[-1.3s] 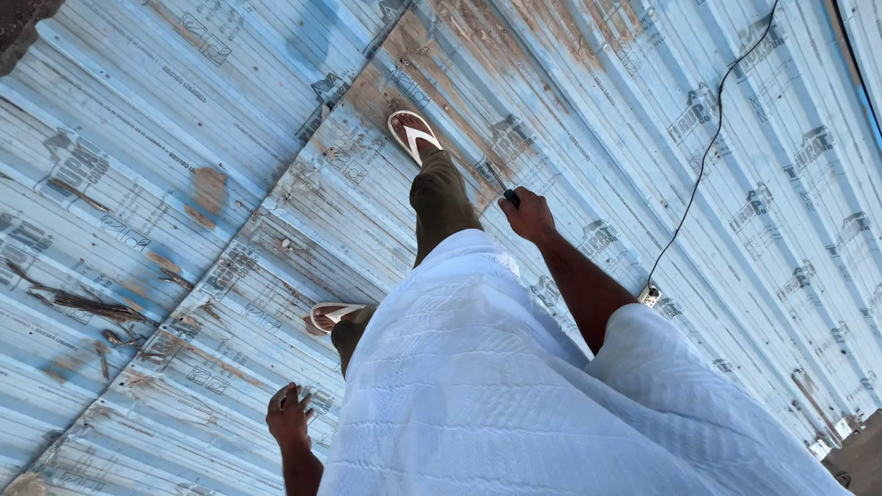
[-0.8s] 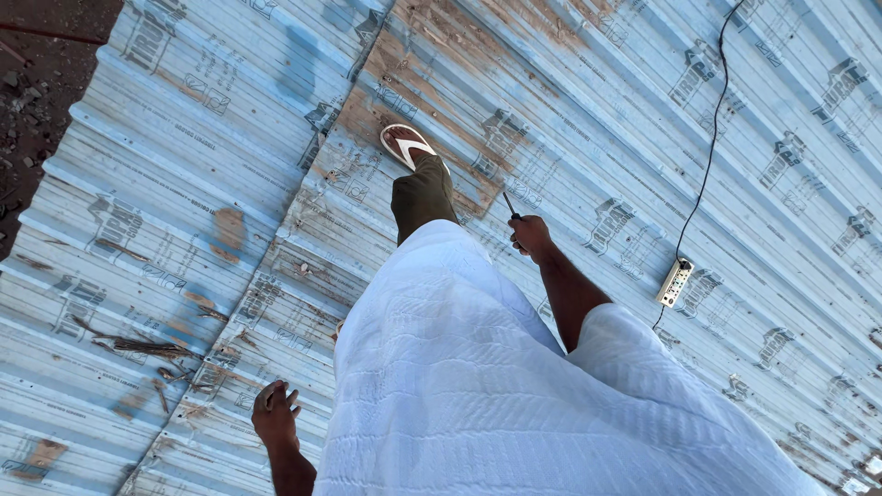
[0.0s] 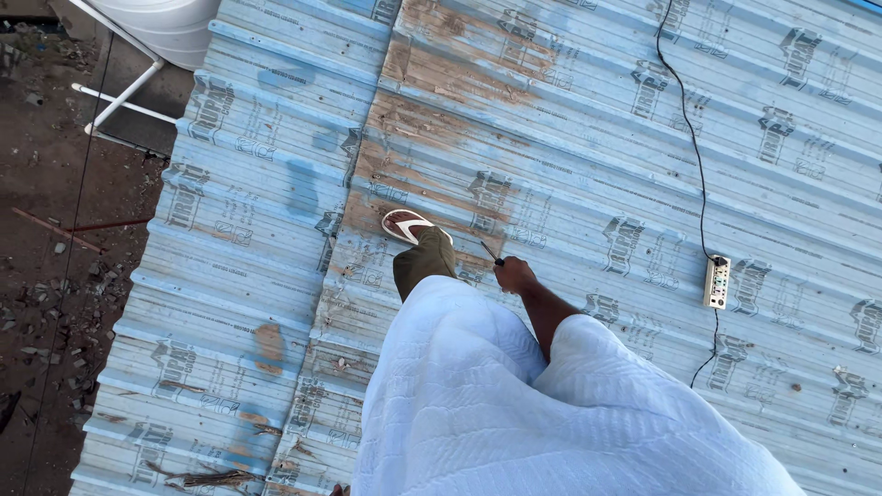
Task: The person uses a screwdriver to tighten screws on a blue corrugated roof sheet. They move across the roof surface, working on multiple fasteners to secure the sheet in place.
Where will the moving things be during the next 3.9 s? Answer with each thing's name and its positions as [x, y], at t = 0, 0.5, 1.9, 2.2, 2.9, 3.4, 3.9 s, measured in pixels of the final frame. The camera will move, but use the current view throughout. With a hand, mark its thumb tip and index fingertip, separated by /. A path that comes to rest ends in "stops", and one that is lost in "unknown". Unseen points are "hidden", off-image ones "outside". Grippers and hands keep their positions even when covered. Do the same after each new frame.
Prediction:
black-handled screwdriver: [495, 258] [472, 229] [426, 199] [484, 256] [435, 219] [432, 225] [258, 257]
left hand: [325, 450]/[332, 454] [336, 457]/[346, 463] outside outside [375, 488]/[380, 486] outside/[425, 494] [501, 443]/[514, 436]
right hand: [491, 265]/[498, 275] [470, 239]/[479, 245] [430, 210]/[427, 201] [482, 262]/[481, 259] [439, 227]/[436, 217] [433, 233]/[430, 226] [268, 261]/[255, 258]

